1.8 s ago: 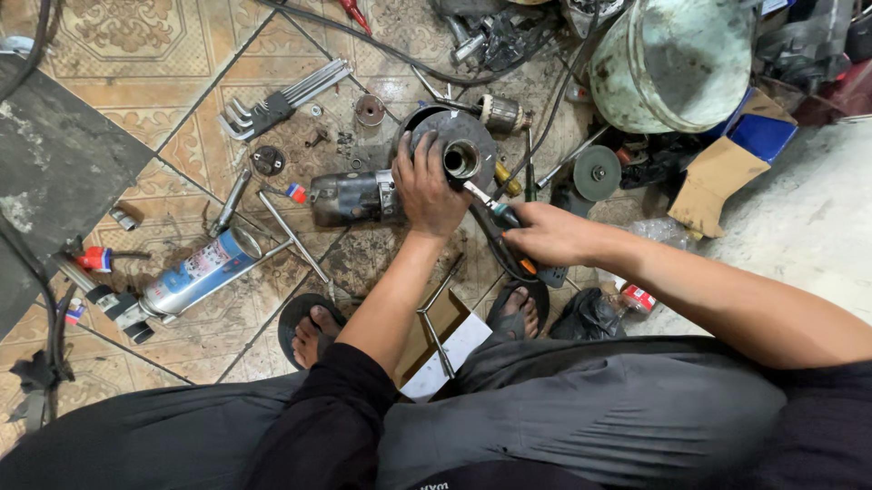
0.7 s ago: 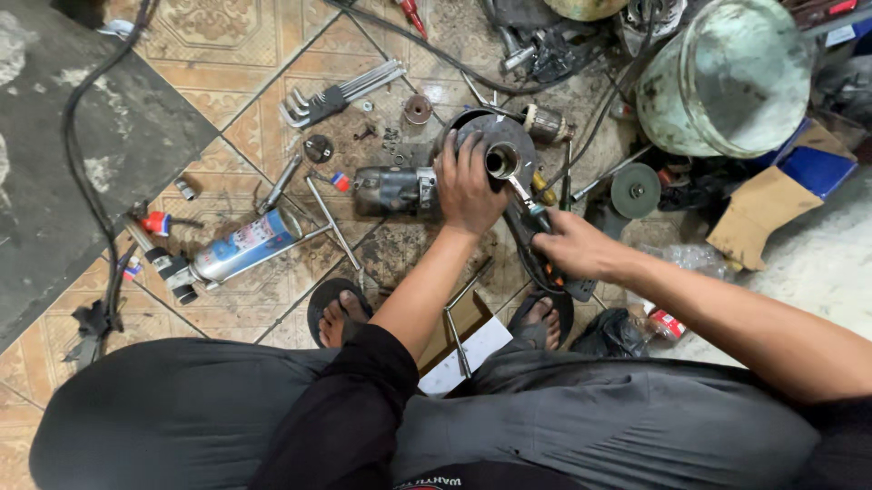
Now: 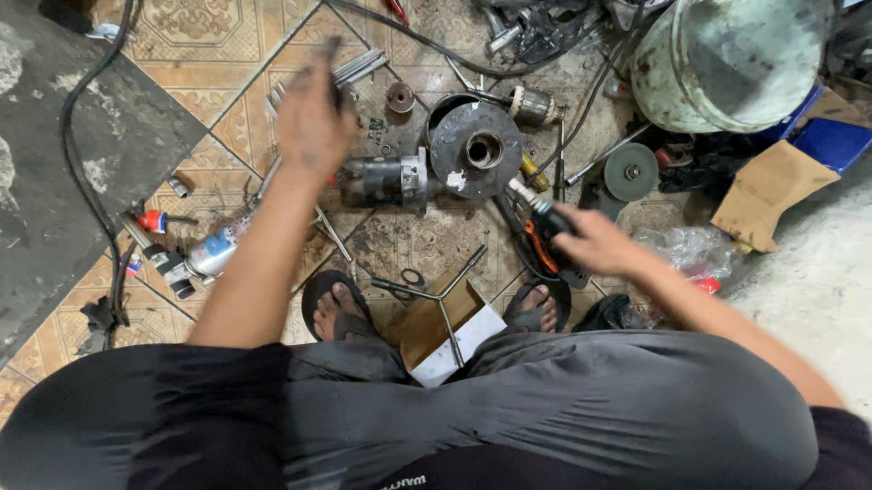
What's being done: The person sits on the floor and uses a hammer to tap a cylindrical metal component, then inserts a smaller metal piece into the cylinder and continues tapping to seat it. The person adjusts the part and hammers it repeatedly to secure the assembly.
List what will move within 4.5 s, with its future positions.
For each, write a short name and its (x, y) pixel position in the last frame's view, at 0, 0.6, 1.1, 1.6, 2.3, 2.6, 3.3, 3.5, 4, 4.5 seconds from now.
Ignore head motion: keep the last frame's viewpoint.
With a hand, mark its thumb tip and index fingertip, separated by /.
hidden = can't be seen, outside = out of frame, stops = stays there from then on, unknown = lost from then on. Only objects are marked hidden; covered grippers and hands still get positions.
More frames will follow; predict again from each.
green-handled pliers: (548, 215) (493, 230) stops
heavy metal disc with cylindrical hub: (476, 150) (476, 150) (476, 150) (476, 150) (476, 150) (478, 155) (507, 147) (512, 148) (501, 149) (496, 146)
rusty cylindrical insert: (399, 98) (399, 98) (405, 82) (509, 131) (512, 145) (502, 150) (479, 157) (486, 157) (477, 159) (471, 159)
claw hammer: (518, 231) (518, 231) (518, 231) (518, 231) (524, 214) (521, 221) (487, 229) (487, 229) hidden hidden
left hand: (345, 93)/(338, 44) (380, 121)/(369, 79) (409, 100)/(389, 72) (490, 163)/(477, 114) (489, 176)/(485, 127) (489, 184)/(482, 131) (475, 186)/(451, 116) (474, 189)/(461, 131) (526, 216)/(488, 172) (509, 193)/(467, 150)
right hand: (561, 240)/(550, 216) (533, 224)/(537, 194) (554, 219)/(559, 198) (536, 218)/(545, 201) (522, 244)/(533, 217) (519, 252)/(531, 224) (511, 184)/(502, 142) (521, 184)/(511, 145) (501, 170)/(493, 153) (493, 170)/(482, 153)

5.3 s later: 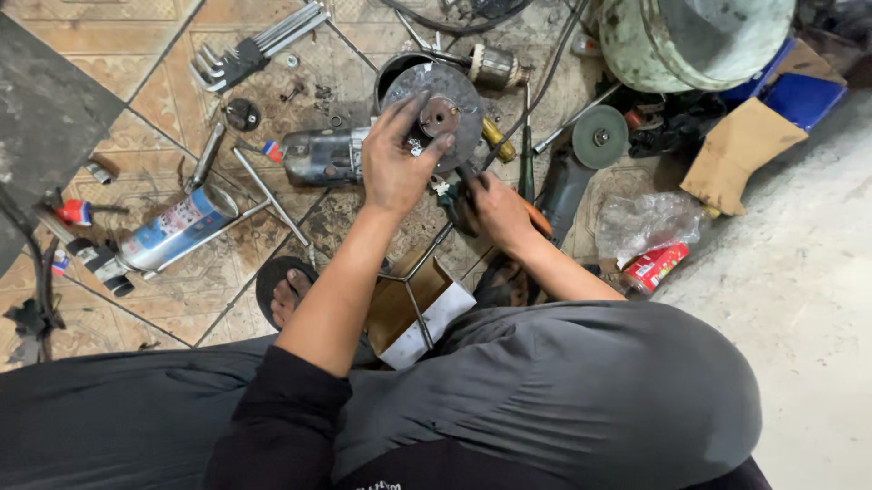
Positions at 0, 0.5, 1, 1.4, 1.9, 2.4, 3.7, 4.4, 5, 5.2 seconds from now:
claw hammer: (476, 188) (501, 153) (476, 131) (471, 128) (491, 116) (474, 122) (506, 158) (571, 148) (564, 173) (570, 154)
steel socket extension bar: (207, 154) (207, 154) (207, 154) (207, 154) (207, 154) (207, 154) (207, 154) (207, 154) (173, 106) (246, 44)
left hand: (451, 142)/(425, 94) (448, 142)/(420, 83) (446, 138)/(420, 88) (451, 137)/(423, 86) (454, 145)/(420, 89) (451, 140)/(422, 89) (450, 143)/(420, 90) (308, 68)/(301, 42) (200, 115)/(161, 102) (264, 70)/(259, 49)
right hand: (461, 200)/(463, 177) (484, 161)/(501, 147) (495, 171)/(494, 133) (484, 159)/(483, 124) (495, 151)/(496, 120) (499, 176)/(483, 125) (508, 180)/(505, 161) (551, 167)/(551, 154) (553, 197)/(555, 192) (555, 184)/(561, 172)

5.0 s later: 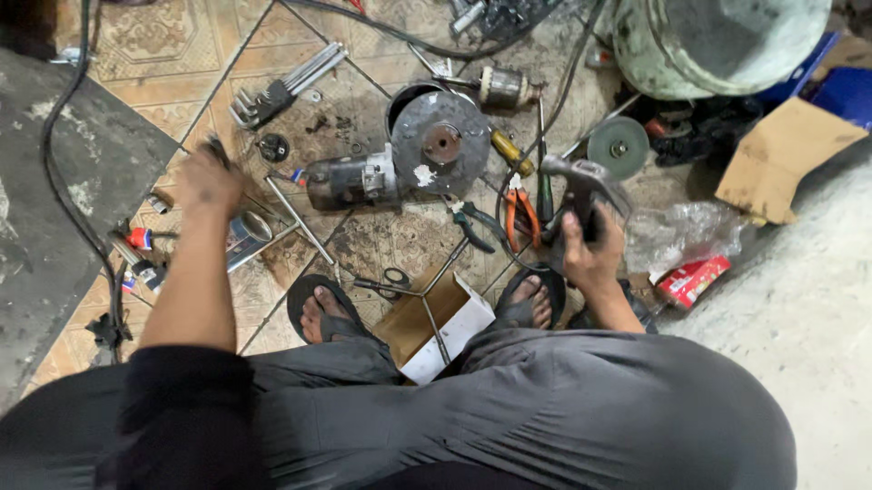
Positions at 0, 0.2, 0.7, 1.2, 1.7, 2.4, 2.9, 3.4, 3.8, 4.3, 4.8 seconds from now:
claw hammer: (583, 191) (588, 172) (581, 173) (469, 160) (490, 146) (502, 143) (451, 164) (637, 188) (498, 157) (504, 119) (505, 125)
steel socket extension bar: (218, 150) (268, 96) (435, 143) (434, 174) hidden hidden hidden (419, 138) (423, 135) (429, 131) (423, 125)
left hand: (241, 155)/(210, 146) (286, 115)/(282, 98) (436, 158)/(439, 130) (412, 165)/(430, 138) (419, 167)/(430, 150) (428, 161)/(439, 133) (426, 155)/(441, 125) (419, 153)/(426, 130) (427, 140)/(431, 117) (431, 139)/(432, 108) (439, 134)/(437, 113)
right hand: (570, 216)/(572, 211) (570, 203)/(577, 191) (567, 206)/(575, 183) (534, 197)/(498, 148) (536, 178)/(497, 119) (571, 156)/(509, 78) (560, 179)/(511, 121) (586, 194)/(595, 139) (577, 202)/(575, 147) (578, 174)/(563, 115) (592, 182)/(569, 133)

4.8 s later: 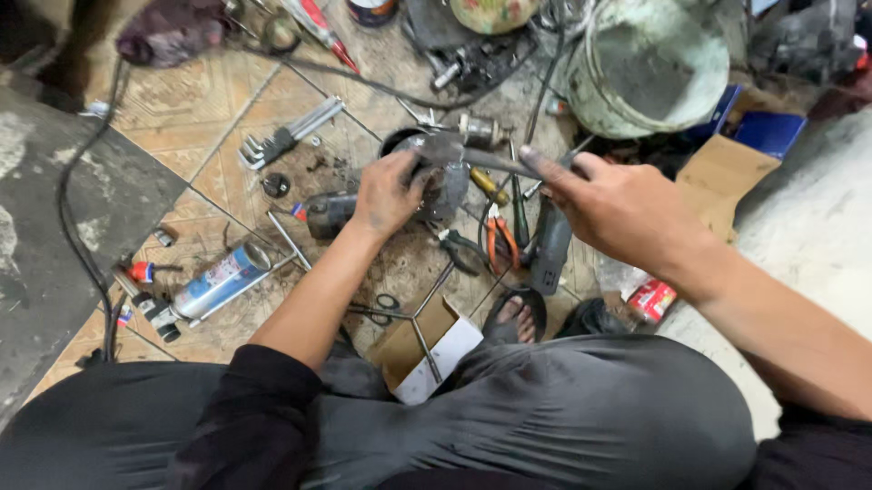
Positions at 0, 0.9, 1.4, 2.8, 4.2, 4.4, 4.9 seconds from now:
heavy metal disc with cylindrical hub: (436, 180) (436, 180) (436, 180) (426, 179) (485, 184) (489, 197) (438, 193)
rusty cylindrical insert: (429, 178) (429, 178) (429, 178) (429, 178) (511, 248) (521, 266) (469, 205)
claw hammer: (484, 159) (538, 129) (509, 169) (481, 254) stops
steel socket extension bar: (416, 167) (426, 171) (427, 186) (419, 270) hidden hidden hidden
left hand: (429, 176)/(426, 159) (423, 180)/(422, 159) (423, 190)/(424, 170) (419, 267)/(403, 248) (447, 210)/(447, 194) (461, 223)/(451, 197) (408, 180)/(418, 175)
right hand: (557, 205)/(535, 166) (585, 182)/(576, 137) (592, 215)/(581, 171) (444, 224)/(459, 169) (493, 258)/(511, 200) (514, 279)/(520, 219) (443, 242)/(463, 198)

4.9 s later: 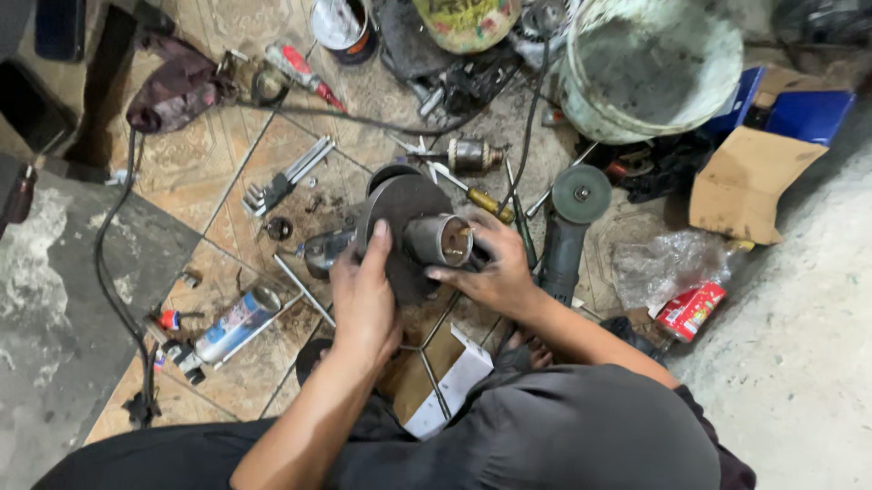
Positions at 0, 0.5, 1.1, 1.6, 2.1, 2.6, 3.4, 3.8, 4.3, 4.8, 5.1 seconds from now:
heavy metal disc with cylindrical hub: (413, 237) (407, 175) (401, 201) stops
rusty cylindrical insert: (455, 241) (461, 179) (432, 196) (408, 196) (393, 200) stops
small metal valve plate: hidden hidden hidden hidden hidden (327, 205) (385, 170) (403, 194) stops
left hand: (379, 228)/(395, 218) (418, 199)/(395, 171) (373, 191)/(382, 175) (368, 184)/(365, 166) (279, 188)/(277, 186) (319, 205)/(323, 203) (394, 192)/(391, 160) (338, 163)/(334, 146) (360, 169)/(356, 150) (386, 177)/(381, 147) (339, 166)/(336, 153)
right hand: (434, 280)/(450, 232) (424, 198)/(443, 166) (408, 230)/(413, 184) (407, 219)/(416, 179) (428, 198)/(420, 168) (427, 213)/(419, 190) (402, 193)/(391, 156) (428, 204)/(417, 171) (419, 208)/(407, 183) (398, 183)/(395, 165) (417, 201)/(417, 180)

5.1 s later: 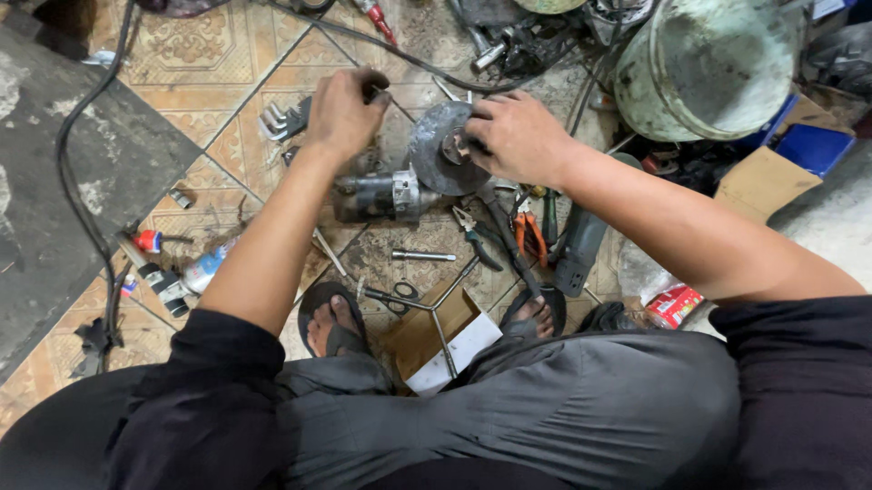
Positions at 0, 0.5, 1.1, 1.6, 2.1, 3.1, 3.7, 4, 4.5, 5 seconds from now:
round black cap with two holes: (290, 157) (294, 160) (297, 163) (419, 119) (467, 144) (414, 71) (461, 149) stops
left hand: (390, 99)/(386, 84) (324, 130)/(323, 117) (290, 173)/(292, 150) (423, 143)/(417, 97) (463, 171)/(453, 124) (419, 102)/(397, 60) (456, 178)/(449, 128) (454, 176)/(448, 127) (459, 176)/(447, 126) (446, 170)/(440, 130)
right hand: (471, 153)/(475, 132) (469, 164)/(469, 136) (499, 147)/(495, 120) (517, 129)/(518, 97) (522, 142)/(526, 112) (531, 139)/(530, 115) (529, 144)/(531, 121) (529, 145)/(528, 123) (524, 145)/(523, 120) (476, 174)/(458, 123)

